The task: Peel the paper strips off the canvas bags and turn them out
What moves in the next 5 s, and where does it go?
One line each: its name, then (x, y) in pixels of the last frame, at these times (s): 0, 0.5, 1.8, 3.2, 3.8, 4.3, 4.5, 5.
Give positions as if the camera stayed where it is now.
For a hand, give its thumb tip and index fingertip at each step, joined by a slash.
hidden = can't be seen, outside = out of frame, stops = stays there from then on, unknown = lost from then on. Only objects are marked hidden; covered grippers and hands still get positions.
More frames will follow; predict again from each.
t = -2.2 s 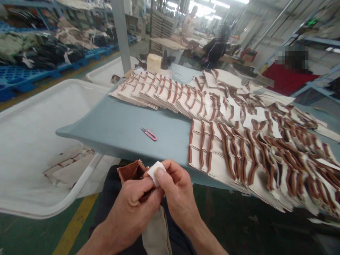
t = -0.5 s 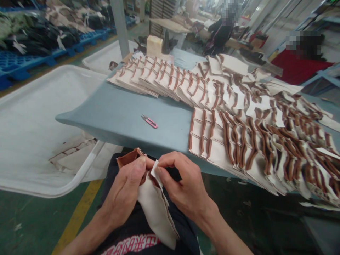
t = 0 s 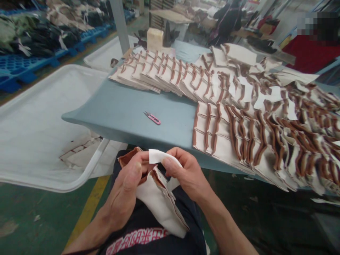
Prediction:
cream canvas bag with brown lining: (155, 194) (154, 196) (156, 189) (145, 187) (147, 187) (148, 186) (148, 188) (150, 186)
left hand: (141, 157)/(157, 162) (150, 171)/(149, 180) (142, 170)/(146, 192) (144, 173)/(151, 187) (155, 181)/(153, 193) (151, 182)/(147, 194) (151, 186)/(150, 198) (151, 193)/(153, 204)
right hand: (161, 157)/(166, 166) (161, 166)/(166, 177) (164, 160)/(169, 168) (158, 177)/(158, 185) (158, 181)/(161, 187) (154, 184)/(158, 191) (156, 185)/(160, 192) (154, 205)/(150, 211)

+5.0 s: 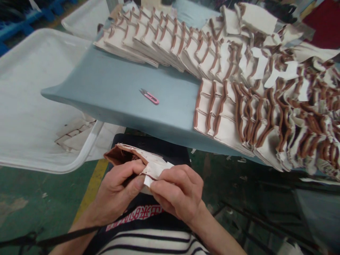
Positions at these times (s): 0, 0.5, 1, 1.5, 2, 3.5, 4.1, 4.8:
cream canvas bag with brown lining: (146, 167) (148, 167) (147, 168) (146, 169) (146, 173) (157, 189) (156, 188) (154, 190)
left hand: (147, 175)/(150, 185) (147, 175)/(148, 186) (145, 174)/(147, 187) (145, 180)/(147, 193) (144, 175)/(143, 189) (149, 171)/(148, 180) (145, 172)/(154, 175) (146, 175)/(152, 179)
right hand: (151, 186)/(146, 192) (152, 178)/(154, 179) (152, 172)/(154, 181) (151, 179)/(157, 184) (137, 186)/(153, 179) (141, 179)/(174, 174) (149, 164)/(173, 173) (155, 164)/(173, 174)

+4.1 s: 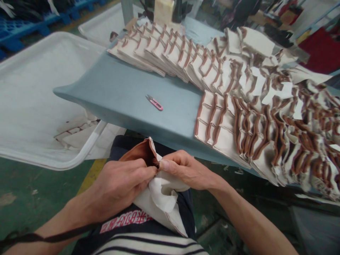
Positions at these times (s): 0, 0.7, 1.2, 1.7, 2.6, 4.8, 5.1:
cream canvas bag with brown lining: (157, 190) (155, 192) (158, 189) (161, 193) (159, 190) (194, 187) (185, 199)
left hand: (147, 174)/(155, 177) (148, 176)/(153, 181) (149, 174)/(160, 172) (154, 166)/(144, 186) (151, 170)/(145, 179) unknown
right hand: (155, 166)/(173, 177) (157, 167)/(174, 177) (158, 161)/(166, 174) (159, 180)/(180, 181) (162, 172)/(173, 180) (203, 198)/(210, 159) (191, 206)/(209, 163)

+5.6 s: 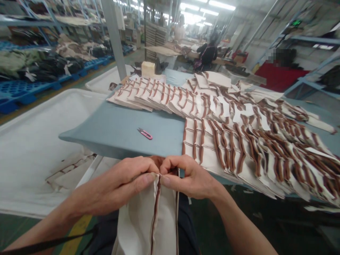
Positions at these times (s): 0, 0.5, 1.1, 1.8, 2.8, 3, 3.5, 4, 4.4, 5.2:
cream canvas bag with brown lining: (149, 211) (144, 212) (147, 219) (147, 210) (145, 211) (140, 213) (144, 217) (146, 219) (139, 220) (138, 215)
left hand: (154, 173)/(153, 188) (153, 180)/(144, 189) (146, 180)/(150, 192) (148, 164)/(146, 174) (138, 185)/(143, 194) (136, 184)/(139, 193) (133, 200)/(153, 197) (136, 198)/(152, 190) (140, 184)/(134, 203) (133, 183)/(137, 200)
right hand: (156, 182)/(165, 182) (156, 179)/(160, 182) (147, 184)/(159, 185) (148, 169)/(155, 173) (132, 196)/(155, 191) (133, 198)/(156, 196) (146, 199)/(157, 199) (148, 178)/(161, 193) (146, 188)/(155, 200) (153, 185)/(153, 196)

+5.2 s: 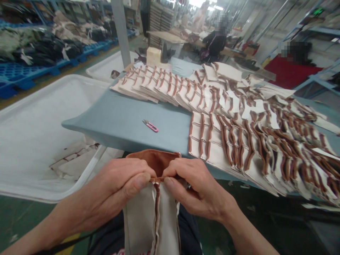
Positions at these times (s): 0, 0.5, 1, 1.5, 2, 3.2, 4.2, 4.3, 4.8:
cream canvas bag with brown lining: (152, 209) (157, 213) (150, 214) (146, 205) (179, 198) (162, 198) (164, 204) (165, 203) (161, 201)
left hand: (146, 176)/(149, 193) (154, 182)/(146, 198) (154, 179)/(135, 195) (115, 167)/(97, 190) (163, 176)/(158, 175) (162, 168)/(157, 187) (165, 177)/(160, 191) (163, 176)/(159, 190) (160, 176)/(151, 182)
right hand: (166, 179)/(166, 190) (165, 180)/(168, 194) (154, 192)/(155, 201) (171, 174)/(177, 179) (173, 182)/(185, 183) (169, 175)/(173, 181) (170, 178)/(176, 186) (170, 176)/(176, 186) (168, 171)/(173, 175)

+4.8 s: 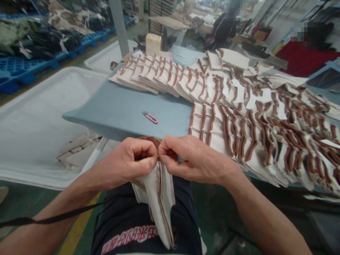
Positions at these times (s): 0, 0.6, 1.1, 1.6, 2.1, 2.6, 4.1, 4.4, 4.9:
cream canvas bag with brown lining: (157, 188) (154, 190) (154, 187) (155, 184) (155, 180) (153, 178) (154, 186) (148, 179) (143, 186)
left hand: (157, 164)/(148, 170) (157, 170)/(142, 173) (159, 166)/(148, 170) (159, 161)/(153, 173) (157, 163)/(158, 174) (157, 165)/(157, 174) (158, 169)/(146, 179) (150, 165)/(146, 175) (151, 161)/(140, 174)
right hand: (164, 159)/(170, 163) (162, 162)/(165, 168) (158, 158)/(164, 162) (161, 164)/(163, 169) (165, 162)/(163, 169) (164, 167)/(164, 168) (150, 181)/(160, 179) (147, 172)/(155, 170) (144, 179)/(154, 187)

